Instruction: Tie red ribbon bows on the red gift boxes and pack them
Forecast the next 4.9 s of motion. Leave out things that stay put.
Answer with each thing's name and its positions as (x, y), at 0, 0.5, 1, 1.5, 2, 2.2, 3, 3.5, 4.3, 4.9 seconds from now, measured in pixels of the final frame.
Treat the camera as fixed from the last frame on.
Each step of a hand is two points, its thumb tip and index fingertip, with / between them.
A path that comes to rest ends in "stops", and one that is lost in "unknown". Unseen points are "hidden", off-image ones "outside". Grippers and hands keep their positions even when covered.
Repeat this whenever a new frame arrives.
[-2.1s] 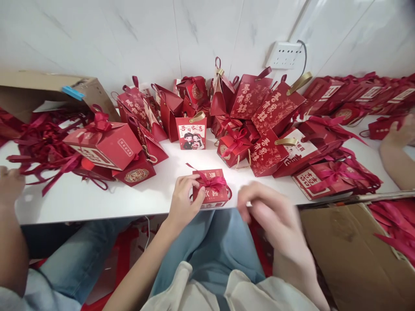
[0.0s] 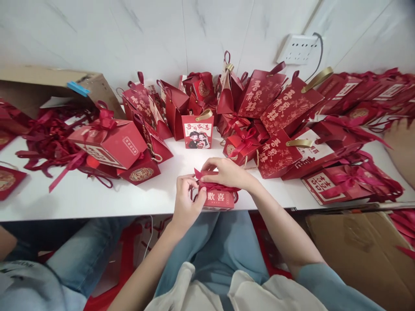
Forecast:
left hand: (201, 187)/(198, 189) (204, 191)/(219, 185) (204, 190)/(217, 186) (204, 190)/(218, 183) (204, 191)/(219, 184) (204, 191)/(219, 185) (204, 185)/(197, 196) (205, 185)/(197, 195) (203, 183)/(195, 194) (209, 201)/(195, 179)
right hand: (203, 176)/(202, 173) (208, 165)/(210, 166) (231, 193)/(237, 199) (220, 168)/(221, 167) (203, 167)/(208, 172) (199, 166)/(204, 171) (220, 201)/(233, 204) (227, 190)/(228, 183) (234, 186)/(240, 184) (247, 179)/(236, 175)

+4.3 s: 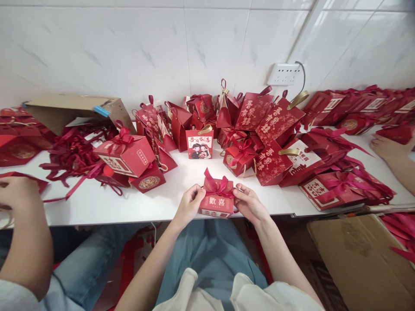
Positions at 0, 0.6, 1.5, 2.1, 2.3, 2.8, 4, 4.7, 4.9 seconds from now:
red gift box with gold lettering and crimson bow: (217, 198) (218, 198) (209, 193) (211, 194) (211, 194) (211, 195) (213, 195) (222, 195) (224, 199)
left hand: (205, 189)/(199, 199) (211, 206)/(198, 186) (196, 197)/(189, 189) (191, 199)/(185, 203) (192, 206)/(188, 209) (183, 194)/(182, 203) (201, 187)/(197, 190) (232, 217)/(238, 221) (236, 222)/(241, 228)
right hand: (233, 191)/(239, 190) (244, 184)/(235, 182) (214, 214)/(225, 178) (217, 215)/(225, 175) (221, 215)/(224, 175) (240, 213)/(235, 174) (220, 213)/(227, 176) (229, 219)/(254, 177) (230, 224)/(260, 180)

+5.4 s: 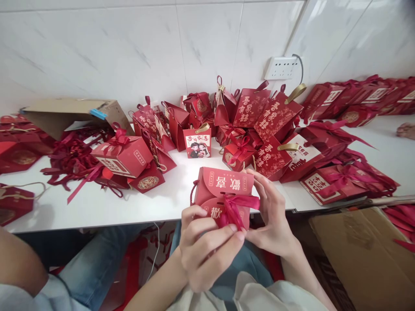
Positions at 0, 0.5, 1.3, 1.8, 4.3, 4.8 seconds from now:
red gift box with gold lettering and crimson bow: (224, 201) (261, 184) (344, 180) (371, 209) hidden hidden
left hand: (236, 227)/(241, 236) (221, 189)/(222, 186) (239, 205)/(243, 193) (339, 182)/(330, 176) (263, 207)/(276, 211) (276, 220)/(276, 215)
right hand: (234, 225)/(262, 180) (292, 202)/(288, 169) (324, 201)/(367, 184) (345, 231)/outside unknown

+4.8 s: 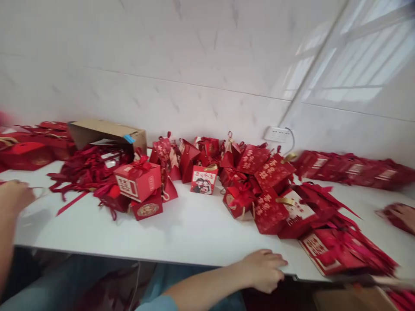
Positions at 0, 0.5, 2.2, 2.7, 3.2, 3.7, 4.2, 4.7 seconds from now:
red gift box with round gold emblem and rope handles: hidden hidden (136, 152) (140, 158) (189, 190) (212, 227) stops
left hand: (278, 285)/(278, 280) (274, 264)/(280, 270) (282, 278)/(287, 279) (148, 167)/(106, 147) (177, 224)/(145, 196) (181, 241)/(181, 242) (179, 243)/(180, 235) (176, 245)/(179, 238)

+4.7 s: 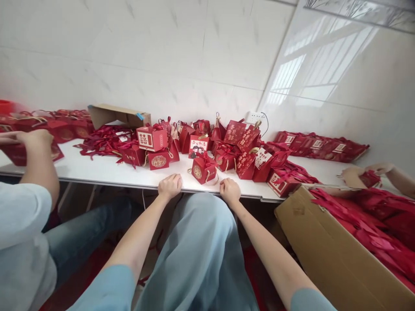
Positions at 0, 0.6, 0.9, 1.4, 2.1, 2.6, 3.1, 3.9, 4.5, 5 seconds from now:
left hand: (179, 180)/(181, 179) (178, 180)/(181, 178) (178, 180)/(181, 178) (178, 178)/(181, 178) (198, 156)/(197, 156) (197, 165)/(195, 173) (147, 160)/(145, 168) (190, 158)/(189, 162) (193, 163)/(186, 172) (191, 167)/(184, 175)
right hand: (220, 182)/(222, 185) (221, 183)/(221, 185) (223, 184)/(220, 185) (227, 173)/(224, 181) (206, 169)/(215, 158) (219, 170)/(222, 177) (246, 162)/(253, 169) (219, 164)/(221, 169) (210, 170)/(211, 173) (213, 166)/(216, 173)

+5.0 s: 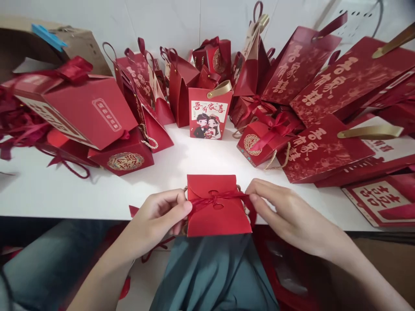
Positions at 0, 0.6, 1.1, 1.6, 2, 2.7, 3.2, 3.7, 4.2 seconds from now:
red gift box with round gold emblem and rope handles: (216, 206) (216, 213) (212, 214) stops
left hand: (193, 201)/(177, 222) (185, 205)/(171, 220) (191, 199)/(177, 225) (181, 223)/(184, 213) (184, 209)/(190, 214) (208, 198)/(215, 194) (210, 176)/(204, 177) (196, 183)/(195, 187) (204, 205)/(201, 196)
right hand: (250, 194)/(258, 212) (246, 202)/(254, 219) (234, 217)/(235, 237) (217, 199)/(207, 200) (221, 196)/(201, 197) (213, 195)/(203, 196) (209, 201)/(221, 194) (209, 199)/(220, 197) (211, 196)/(219, 197)

